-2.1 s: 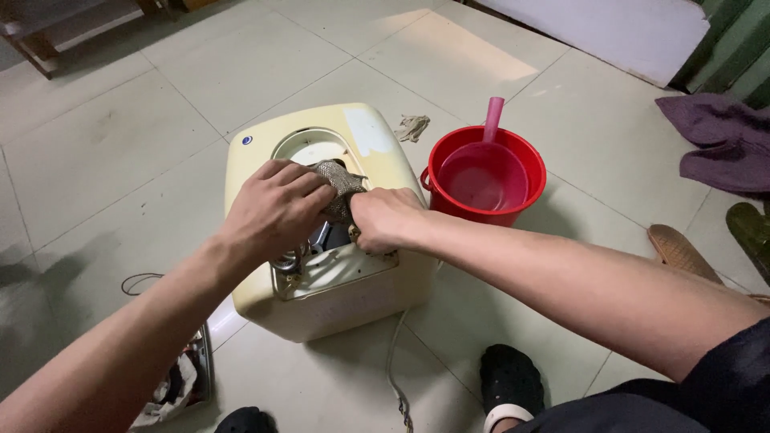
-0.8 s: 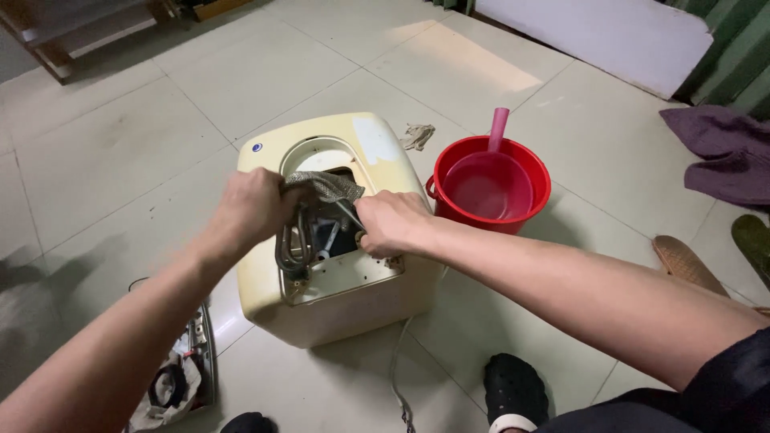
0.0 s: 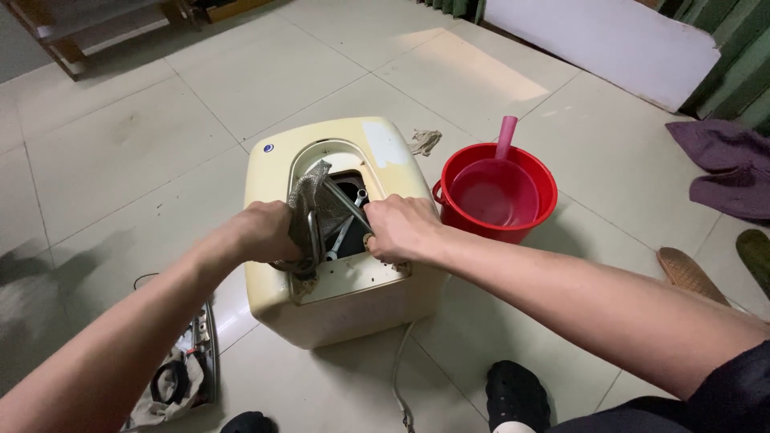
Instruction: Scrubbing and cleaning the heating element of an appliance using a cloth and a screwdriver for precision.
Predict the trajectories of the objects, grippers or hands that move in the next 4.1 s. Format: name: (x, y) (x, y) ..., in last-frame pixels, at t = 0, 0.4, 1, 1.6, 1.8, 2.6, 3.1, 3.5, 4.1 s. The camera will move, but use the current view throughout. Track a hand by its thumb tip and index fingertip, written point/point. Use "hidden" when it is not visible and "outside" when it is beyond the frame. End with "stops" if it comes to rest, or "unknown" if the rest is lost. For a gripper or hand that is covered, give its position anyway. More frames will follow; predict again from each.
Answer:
grey mesh scouring cloth: (307, 204) (320, 184) (312, 196) (326, 188) (321, 193) (325, 191) (320, 201) (321, 192) (317, 189)
coiled metal heating element: (325, 220) (317, 227) (315, 229) (310, 227) (312, 232) (325, 236) (344, 219) (316, 232) (342, 217)
left hand: (301, 255)/(282, 246) (297, 213)/(286, 205) (281, 212)/(278, 220) (289, 196)/(291, 192) (297, 218)/(293, 212) (318, 213)/(307, 226) (313, 258)/(308, 253) (314, 191)/(311, 206) (307, 240)/(306, 214)

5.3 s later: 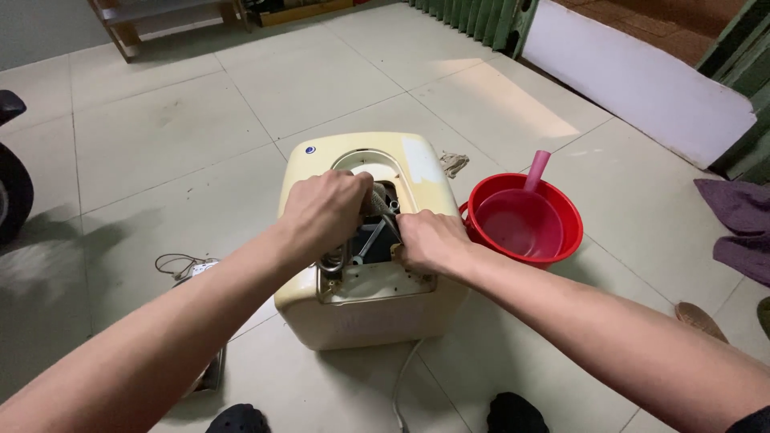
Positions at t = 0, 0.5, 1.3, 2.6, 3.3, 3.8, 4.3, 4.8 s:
grey mesh scouring cloth: (374, 201) (362, 206) (340, 185) (358, 183) (338, 189) (383, 218) (390, 220) (390, 221)
coiled metal heating element: (367, 224) (366, 225) (396, 240) (395, 242) (399, 241) (380, 234) stops
left hand: (347, 208)/(357, 195) (340, 194)/(352, 180) (382, 216)/(385, 220) (390, 225)/(384, 223) (389, 223)/(381, 221) (357, 200)/(362, 208) (369, 204)/(372, 211) (369, 204)/(372, 209)
right hand: (412, 247)/(409, 239) (405, 260)/(408, 238) (399, 266)/(407, 236) (408, 267)/(421, 250) (405, 267)/(420, 249) (410, 264)/(416, 247) (408, 264)/(416, 246) (420, 261)/(415, 243)

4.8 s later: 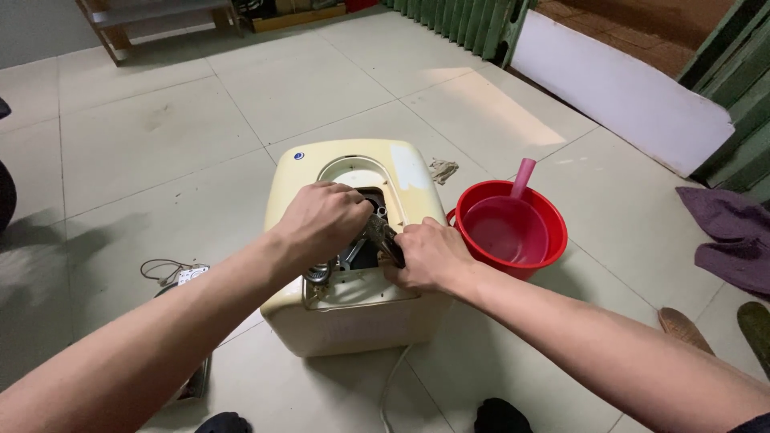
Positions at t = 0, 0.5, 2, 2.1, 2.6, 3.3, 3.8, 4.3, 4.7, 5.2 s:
grey mesh scouring cloth: (377, 227) (376, 228) (377, 230) (378, 231) (379, 232) (323, 197) stops
coiled metal heating element: (371, 241) (370, 241) (391, 252) (392, 252) stops
left hand: (356, 210)/(359, 215) (358, 210)/(357, 216) (366, 224)/(363, 222) (366, 224)/(363, 221) (367, 225)/(364, 221) (372, 237)/(374, 227) stops

